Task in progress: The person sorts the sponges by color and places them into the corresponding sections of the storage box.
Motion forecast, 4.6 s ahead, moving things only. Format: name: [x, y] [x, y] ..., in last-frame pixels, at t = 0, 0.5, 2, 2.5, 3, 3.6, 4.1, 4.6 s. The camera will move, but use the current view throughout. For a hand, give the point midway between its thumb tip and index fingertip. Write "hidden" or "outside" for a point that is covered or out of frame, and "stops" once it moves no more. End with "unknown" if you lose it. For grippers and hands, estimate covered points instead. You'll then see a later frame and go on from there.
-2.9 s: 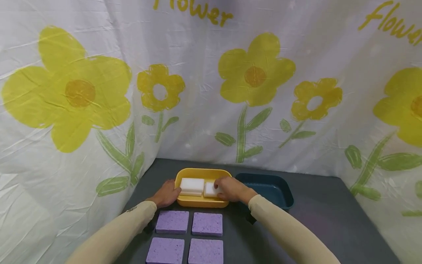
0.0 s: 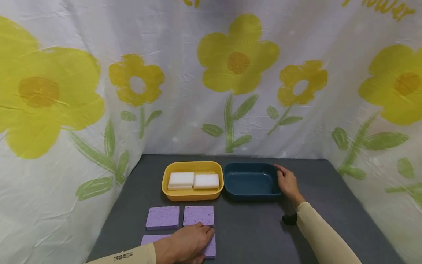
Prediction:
purple sponge: [206, 248] [207, 247] [233, 198] [249, 187] [257, 179] [262, 177] [268, 182] [268, 185]
left hand: [206, 245] [205, 245] [233, 199] [247, 187] [254, 178] [258, 177] [264, 184] [265, 187]

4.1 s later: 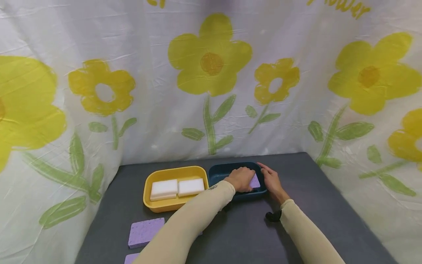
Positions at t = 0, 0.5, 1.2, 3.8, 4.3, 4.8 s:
purple sponge: [179, 233] [179, 233] [179, 233] [187, 229] [188, 229] [197, 227]
left hand: [249, 183] [250, 186] [249, 179] [181, 229] [181, 231] [192, 232]

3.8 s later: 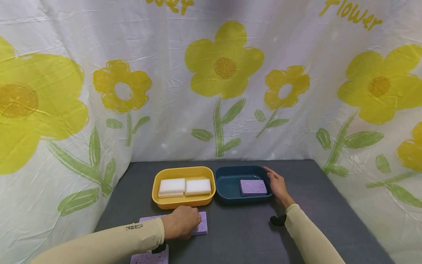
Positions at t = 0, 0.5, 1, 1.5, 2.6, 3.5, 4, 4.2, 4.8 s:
purple sponge: [197, 224] [197, 224] [206, 223] [221, 215] [253, 181] [259, 182] [261, 184] [261, 184] [257, 185]
left hand: [188, 226] [187, 229] [198, 229] [213, 218] [243, 185] [250, 184] stops

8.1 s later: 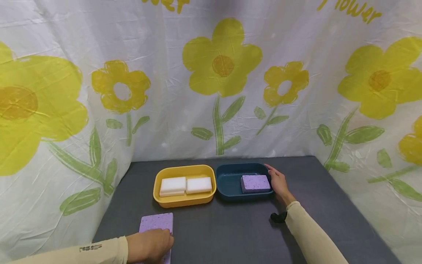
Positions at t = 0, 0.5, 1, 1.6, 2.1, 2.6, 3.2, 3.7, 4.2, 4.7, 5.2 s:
purple sponge: hidden hidden [172, 249] [203, 211] [223, 191] [235, 181] [239, 185] [239, 187] [240, 186] [239, 184] [233, 185]

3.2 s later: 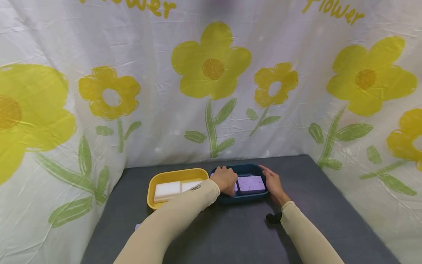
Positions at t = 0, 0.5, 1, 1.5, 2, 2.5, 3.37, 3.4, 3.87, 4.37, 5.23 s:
purple sponge: [138, 227] [138, 227] [138, 227] [138, 227] [138, 227] [138, 227] [138, 227] [138, 227] [138, 227] [138, 227] [149, 233]
left hand: [229, 189] [230, 190] [229, 190] [230, 186] [227, 184] [223, 183] [197, 197] [196, 198] [186, 206] [167, 229] unknown

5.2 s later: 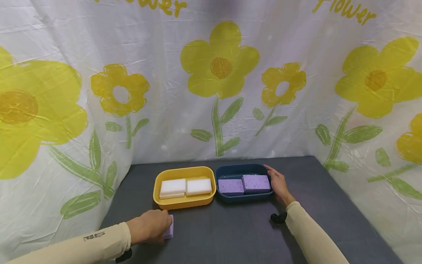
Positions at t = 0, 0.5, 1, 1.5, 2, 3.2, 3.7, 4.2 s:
purple sponge: [162, 228] [164, 228] [169, 230] [187, 230] [207, 220] [243, 180] [244, 182] [243, 184]

